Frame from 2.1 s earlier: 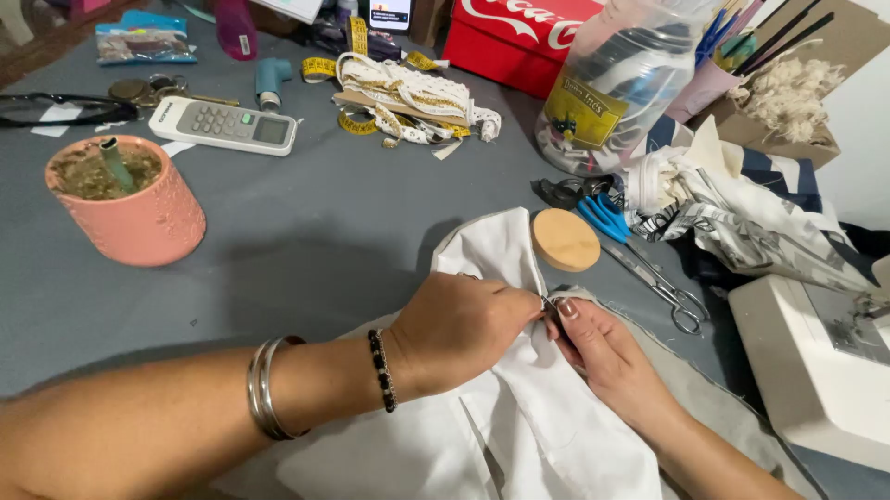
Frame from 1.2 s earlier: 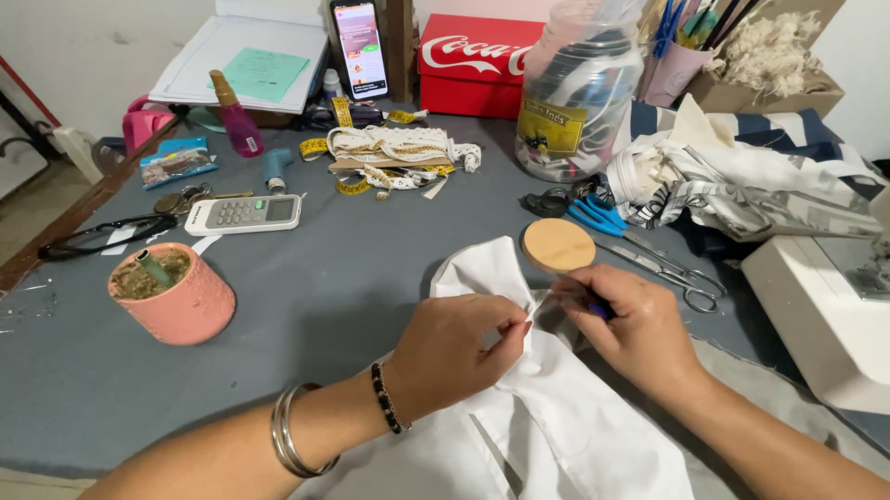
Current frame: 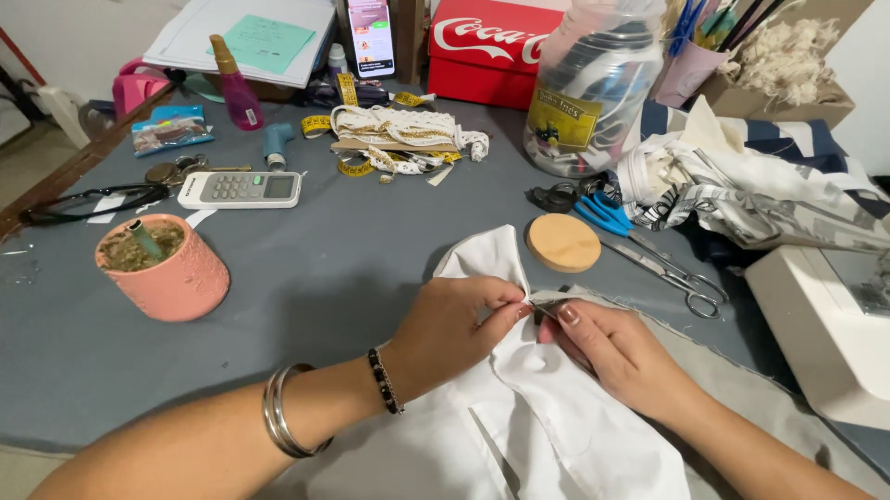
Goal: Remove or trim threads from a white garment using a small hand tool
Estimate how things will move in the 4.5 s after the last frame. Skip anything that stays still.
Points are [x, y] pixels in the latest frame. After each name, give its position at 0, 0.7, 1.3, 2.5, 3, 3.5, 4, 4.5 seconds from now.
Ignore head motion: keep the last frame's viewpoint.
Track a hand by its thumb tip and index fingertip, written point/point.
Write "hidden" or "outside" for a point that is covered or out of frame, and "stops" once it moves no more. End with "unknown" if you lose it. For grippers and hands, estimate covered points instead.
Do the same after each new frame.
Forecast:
small blue-handled thread snips: [553, 311] [550, 313] [546, 311] [587, 315] [599, 308] [597, 312] [557, 309] [553, 305]
right hand: [566, 307]/[544, 351] [564, 304]/[548, 348] [558, 300]/[540, 343] [546, 320]/[547, 297] [562, 304]/[567, 291] [580, 310]/[570, 286] [574, 308]/[550, 347] [569, 300]/[551, 341]

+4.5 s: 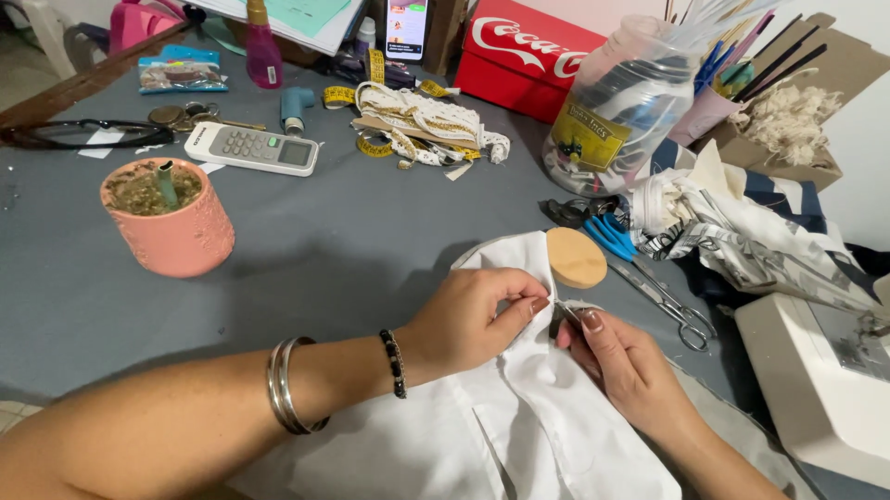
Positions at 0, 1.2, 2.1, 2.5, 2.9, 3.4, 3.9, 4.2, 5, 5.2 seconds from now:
white garment: [517, 414] [519, 420] [528, 428] [533, 427] [531, 425] [527, 422] [523, 422] [522, 421] [493, 379] [490, 318]
small blue-handled thread snips: [570, 317] [564, 321] [616, 323] [612, 352] [615, 331] [583, 325] [572, 321] [570, 320] [570, 314] [580, 318]
left hand: [537, 304]/[543, 310] [550, 317]/[541, 332] [545, 324]/[548, 326] [555, 312]/[552, 312] [558, 306]/[537, 330] [548, 297]/[528, 328] [550, 299]/[533, 330] [550, 298]/[533, 326] [549, 303]/[547, 312] [545, 305]/[552, 304]
right hand: [588, 315]/[562, 352] [579, 312]/[576, 346] [575, 318]/[582, 304] [579, 340]/[579, 321] [589, 328]/[586, 308] [605, 317]/[562, 354] [594, 315]/[565, 357] [591, 314]/[564, 355] [582, 309]/[571, 332] [523, 267]/[517, 277]

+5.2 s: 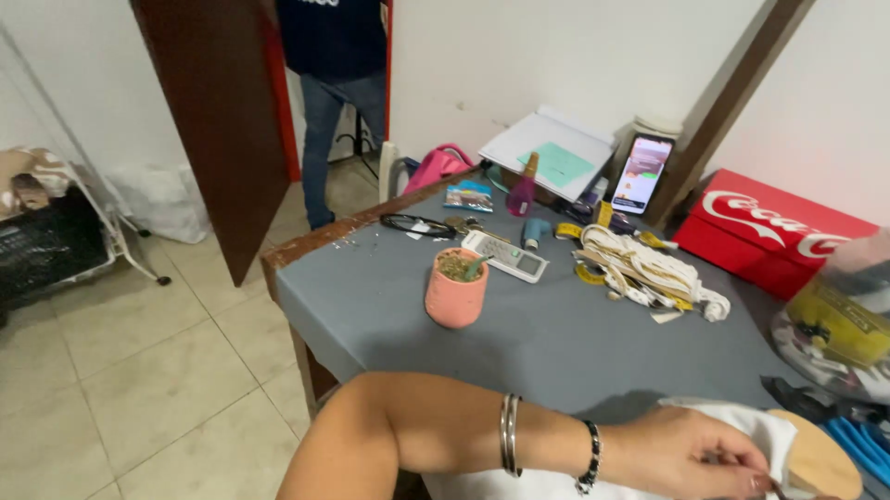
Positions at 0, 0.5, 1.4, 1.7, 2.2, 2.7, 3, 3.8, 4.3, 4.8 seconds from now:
white garment: [681, 465] outside outside outside outside outside outside outside outside outside
left hand: [756, 477]/[765, 483] [764, 481]/[744, 497] outside [795, 496]/[753, 491] [773, 472]/[741, 496] [771, 465]/[741, 489] [772, 466]/[742, 490] [771, 467]/[751, 493] stops
right hand: [731, 428]/[721, 437] outside/[808, 486] outside outside outside/[867, 499] outside outside outside outside outside

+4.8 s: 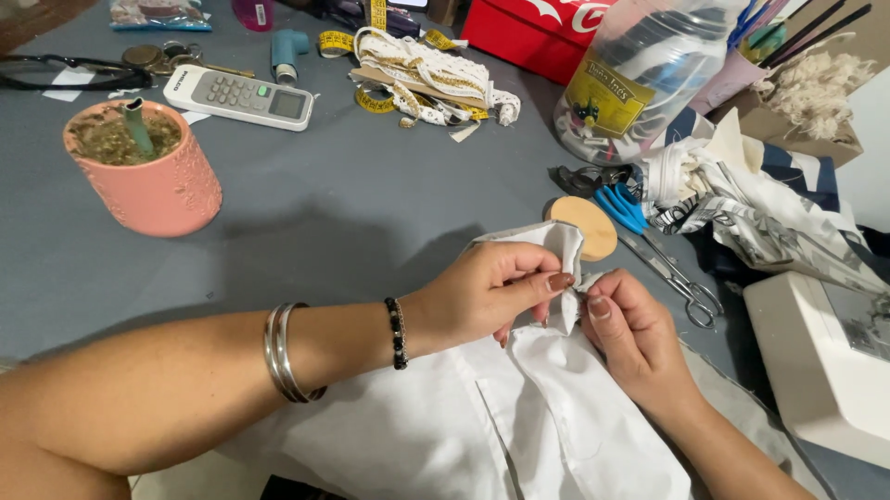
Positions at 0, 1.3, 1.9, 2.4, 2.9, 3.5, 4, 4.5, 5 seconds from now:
small blue-handled thread snips: [584, 300] [645, 289] [633, 329] [634, 311] [606, 293] [578, 297] [577, 299] [569, 308] [602, 322]
left hand: [566, 277]/[551, 305] [557, 299]/[560, 309] [578, 292]/[525, 309] [572, 281]/[554, 302] [553, 267]/[530, 296] [560, 270]/[534, 297] [557, 274]/[537, 299] [552, 286]/[543, 305] [572, 290]/[543, 321]
right hand: [598, 299]/[590, 314] [617, 281]/[623, 266] [603, 316]/[608, 298] [596, 296]/[610, 280] [625, 304]/[602, 299] [600, 299]/[578, 312] [596, 302]/[575, 309] [579, 312]/[576, 324] [562, 331]/[576, 292]

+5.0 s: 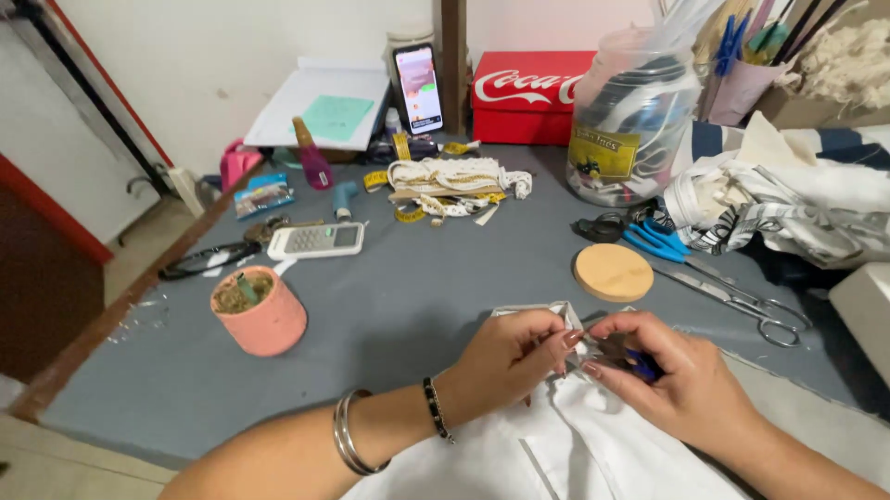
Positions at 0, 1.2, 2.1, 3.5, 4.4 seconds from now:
white garment: [563, 444] [603, 447] [571, 453] [573, 446] [563, 442]
small blue-handled thread snips: [629, 361] [634, 362] [638, 355] [636, 358] [621, 338]
left hand: [571, 336]/[559, 369] [580, 347]/[581, 351] [569, 350]/[575, 353] [572, 334]/[571, 341] [559, 314]/[542, 354]
right hand: [592, 376]/[596, 337] [617, 370]/[599, 329] [604, 358]/[602, 342] [605, 361]/[606, 343] [637, 337]/[613, 343]

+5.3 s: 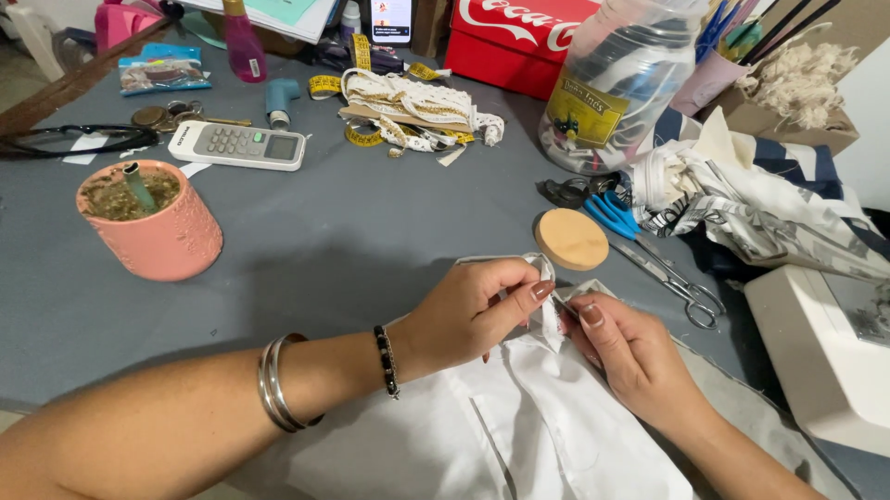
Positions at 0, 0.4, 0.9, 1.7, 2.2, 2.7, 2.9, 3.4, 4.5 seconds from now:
small blue-handled thread snips: [569, 308] [566, 311] [614, 330] [625, 309] [613, 331] [616, 298] [586, 302] [565, 308] [591, 304]
left hand: [545, 288]/[519, 320] [548, 291]/[526, 322] [553, 298]/[535, 323] [546, 332]/[545, 333] [550, 301]/[546, 309] [545, 289]/[509, 318] [541, 284]/[526, 313] [538, 280]/[527, 306] [548, 306]/[549, 316]
right hand: [588, 308]/[568, 336] [581, 312]/[564, 321] [594, 333]/[586, 298] [584, 300]/[590, 288] [587, 324]/[583, 307] [582, 303]/[596, 275] [607, 305]/[582, 307] [584, 303]/[582, 346] [608, 307]/[587, 289]

